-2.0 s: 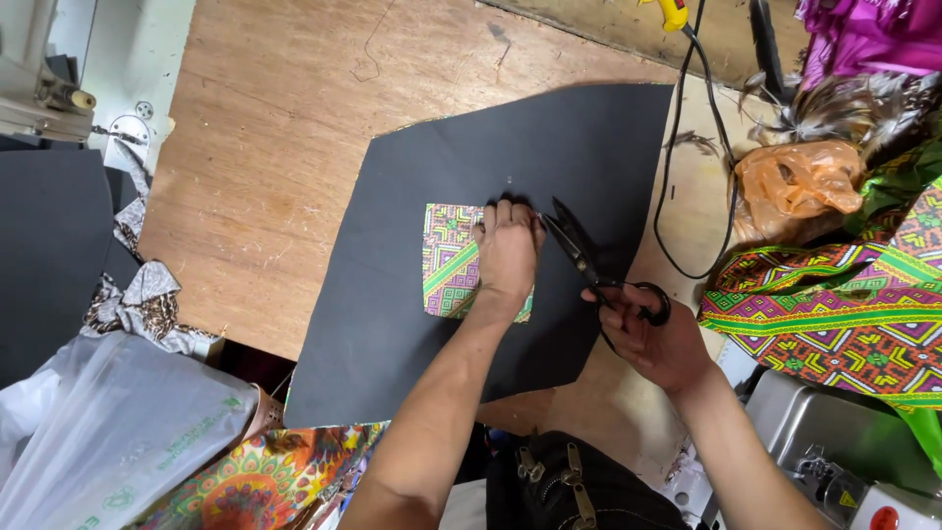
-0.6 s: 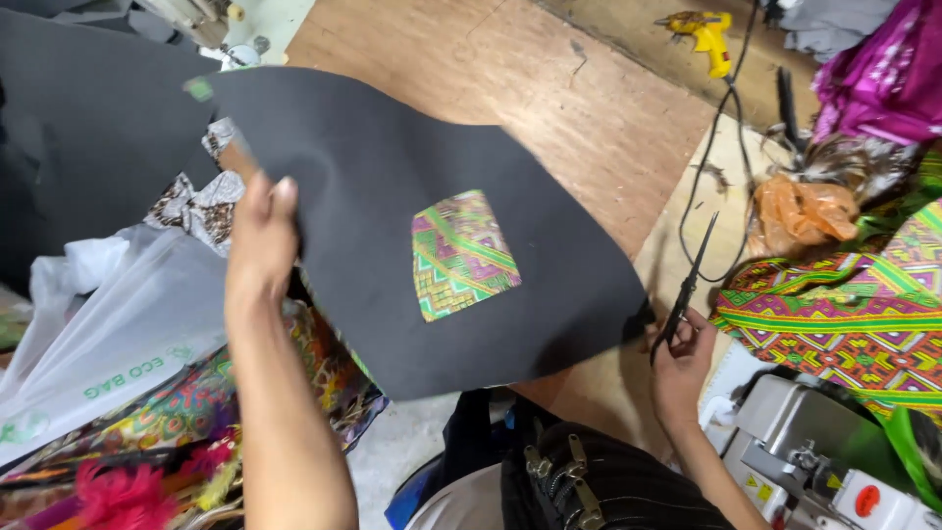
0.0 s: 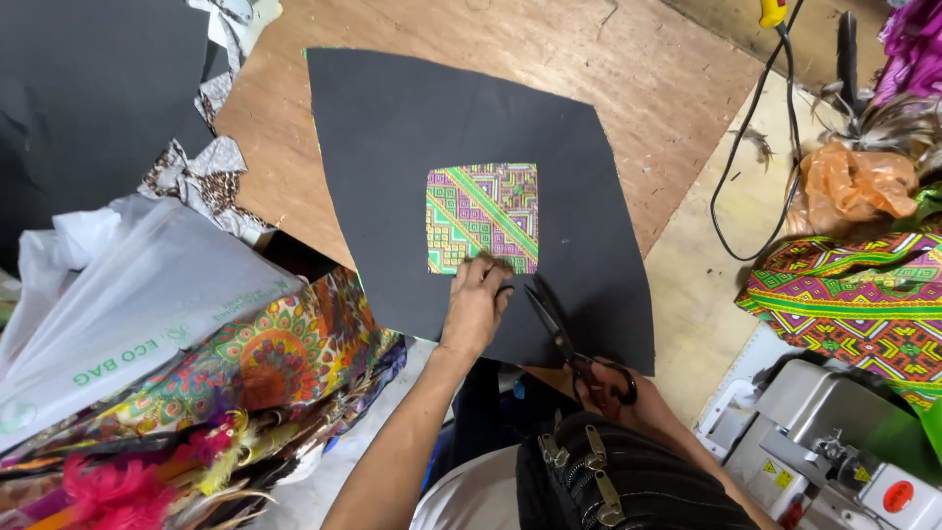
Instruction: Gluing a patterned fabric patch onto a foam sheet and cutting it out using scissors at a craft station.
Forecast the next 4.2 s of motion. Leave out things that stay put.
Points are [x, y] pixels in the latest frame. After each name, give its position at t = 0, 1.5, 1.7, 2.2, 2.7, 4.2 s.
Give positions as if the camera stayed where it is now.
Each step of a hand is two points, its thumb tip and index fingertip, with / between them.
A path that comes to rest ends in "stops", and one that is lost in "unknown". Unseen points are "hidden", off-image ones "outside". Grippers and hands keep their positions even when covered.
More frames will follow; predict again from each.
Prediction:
black scissors: [568, 347] [560, 345] [561, 344] [555, 341] [559, 340] [560, 314]
left hand: [504, 285]/[511, 276] [528, 271]/[524, 263] [536, 280]/[533, 267] [545, 282]/[542, 270] stops
right hand: [595, 367]/[574, 360] [575, 372]/[561, 375] [574, 370]/[561, 371] [561, 372]/[548, 367] [552, 372]/[555, 364] [553, 344]/[558, 337]

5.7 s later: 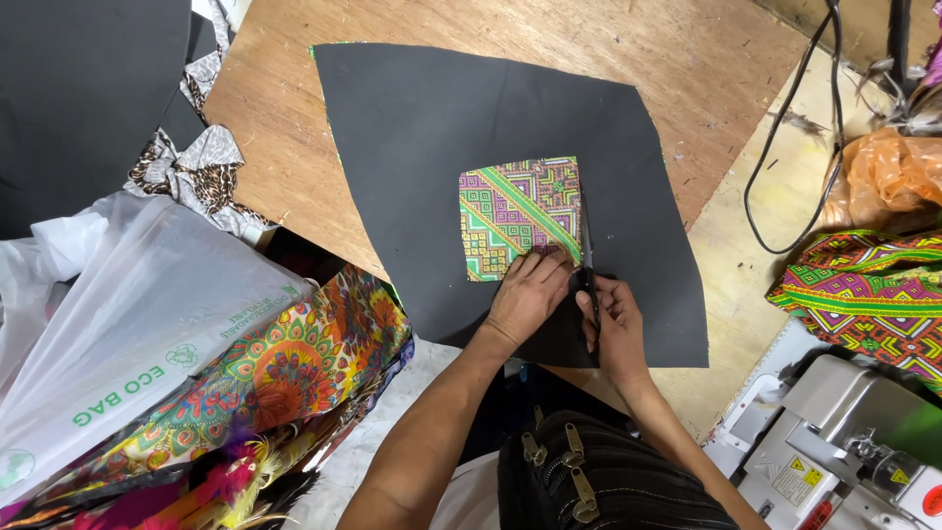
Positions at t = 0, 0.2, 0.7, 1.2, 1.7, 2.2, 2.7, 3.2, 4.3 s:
black foam sheet: [512, 203] [512, 203] [512, 203] [512, 203] [512, 203] [512, 203] [512, 203] [535, 213] [523, 107]
patterned fabric patch: [521, 216] [521, 216] [521, 216] [521, 216] [521, 216] [521, 216] [521, 216] [535, 235] [512, 209]
black scissors: [587, 265] [587, 256] [586, 245] [589, 227] [587, 213] [588, 213] [592, 215] [609, 244] [649, 181]
left hand: [567, 279]/[569, 270] [568, 278]/[569, 270] [569, 277]/[569, 271] [571, 279]/[568, 273] [572, 276]/[570, 270] [572, 276]/[568, 273] [448, 248]/[424, 233] [407, 234]/[387, 243] [326, 6]/outside
right hand: [580, 294]/[585, 286] [579, 286]/[585, 278] [579, 268]/[585, 263] [588, 249]/[587, 249] [586, 235]/[589, 236] [586, 234]/[589, 235] [590, 235]/[593, 235] [610, 267]/[603, 265] [616, 217]/[642, 204]

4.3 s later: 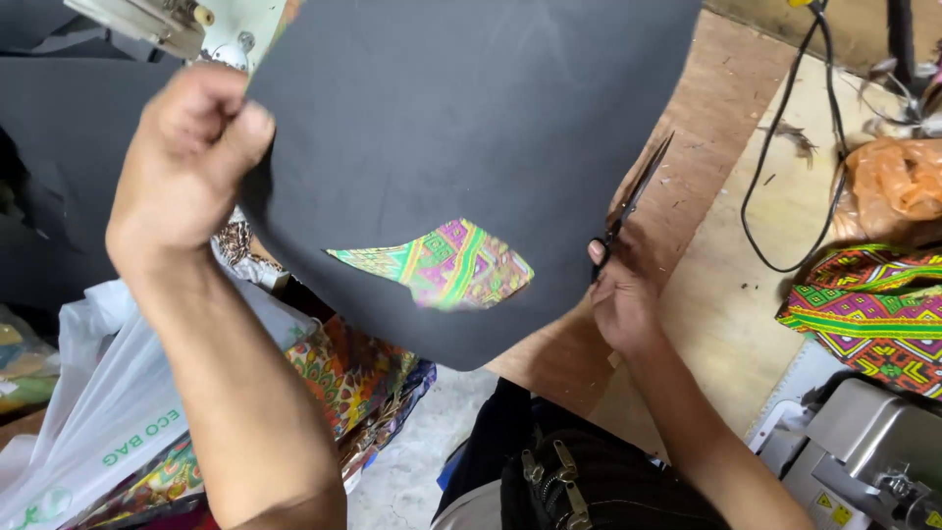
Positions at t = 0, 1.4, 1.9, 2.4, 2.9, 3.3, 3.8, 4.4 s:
black foam sheet: [464, 169] [517, 197] stops
patterned fabric patch: [453, 266] [508, 205] [511, 208] stops
black scissors: [623, 213] [597, 325] [605, 319] [603, 312] [602, 309] [605, 305] [604, 295] [598, 274]
left hand: [265, 117]/[253, 108] [536, 249]/[540, 247] [563, 247]/[568, 246] [566, 258]/[571, 254] stops
right hand: [593, 250]/[617, 236] [620, 354]/[599, 356] [637, 351]/[615, 356] [616, 337]/[599, 345] [615, 334]/[603, 339] [612, 337]/[614, 346] [610, 329]/[613, 337] [601, 307]/[601, 314]

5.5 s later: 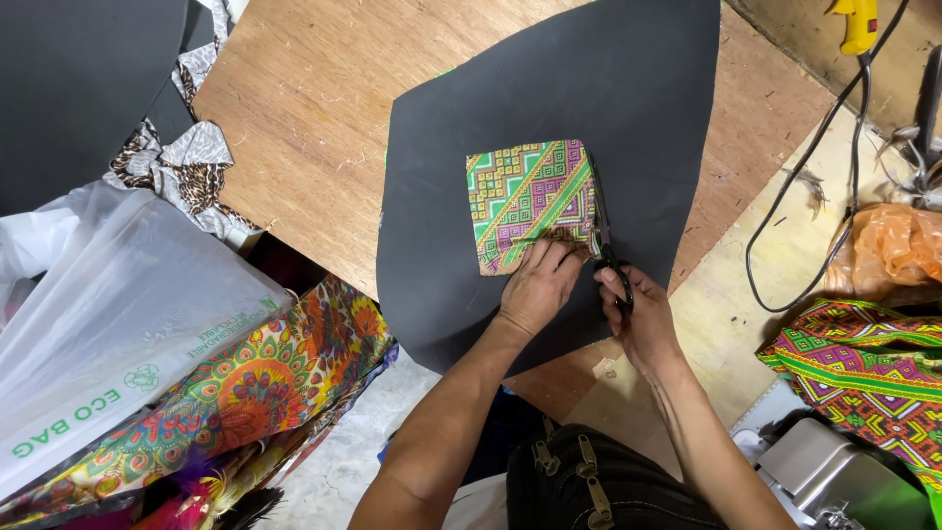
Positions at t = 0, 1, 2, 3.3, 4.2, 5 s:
black foam sheet: [542, 188] [542, 188] [542, 188] [555, 255] [537, 147] [537, 146]
patterned fabric patch: [531, 200] [532, 199] [532, 197] [582, 405] [545, 140] [556, 131]
black scissors: [605, 243] [600, 202] [600, 192] [830, 320] [715, 264] [600, 296]
left hand: [579, 262]/[580, 260] [580, 264]/[571, 268] [584, 261]/[573, 267] [453, 190]/[398, 196] [546, 219]/[572, 174] [576, 203]/[579, 200]
right hand: [602, 267]/[598, 277] [599, 224]/[594, 236] [600, 216]/[590, 227] [773, 332]/[763, 327] [685, 300]/[710, 306] [622, 321]/[582, 334]

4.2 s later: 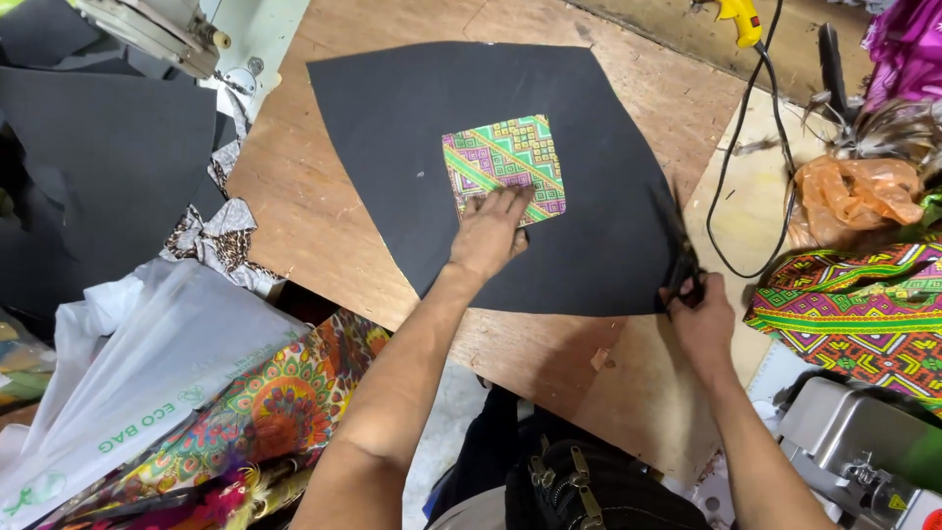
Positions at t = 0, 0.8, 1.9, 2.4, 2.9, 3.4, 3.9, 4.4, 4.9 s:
black scissors: [684, 250] [572, 289] [553, 275] [547, 275] [563, 270] [565, 271] [568, 257] [568, 241] [565, 228]
left hand: [520, 235]/[533, 193] [543, 217]/[545, 214] [539, 212]/[554, 204] [540, 210]/[555, 206] [543, 217]/[552, 213] stops
right hand: [666, 289]/[690, 290] [595, 307]/[563, 325] [563, 299]/[541, 314] [549, 301]/[532, 315] [565, 292]/[549, 311] [557, 298]/[556, 316] [559, 279]/[559, 299] [561, 266]/[560, 285] [557, 252]/[558, 270]

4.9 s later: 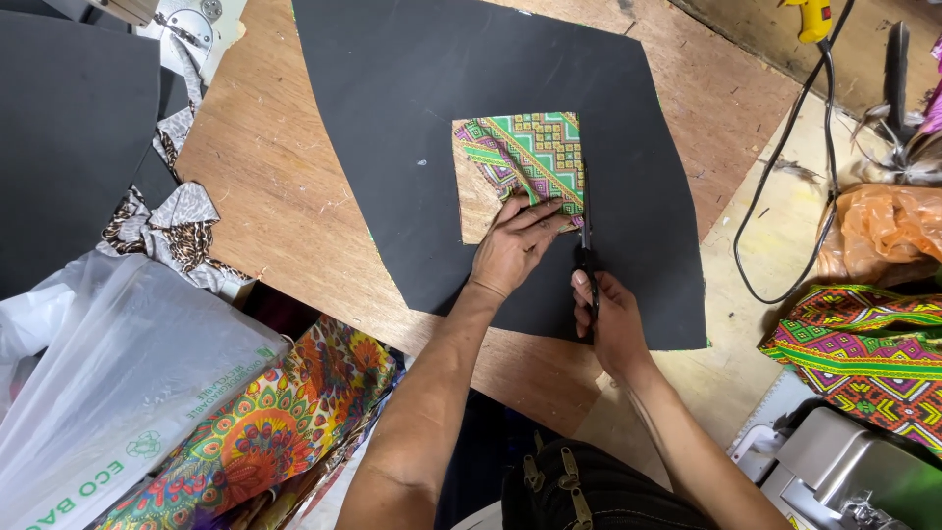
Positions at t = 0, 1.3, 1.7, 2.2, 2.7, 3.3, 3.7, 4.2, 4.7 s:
black scissors: [586, 243] [588, 214] [587, 209] [584, 210] [585, 209] [601, 237] [611, 257] [587, 182] [586, 169]
right hand: [575, 270]/[573, 289] [581, 236]/[576, 254] [587, 235]/[578, 253] [580, 233]/[576, 250] [585, 234]/[578, 252] [626, 263]/[597, 277] [630, 287]/[610, 299] [592, 205]/[579, 227] [584, 194]/[581, 217]

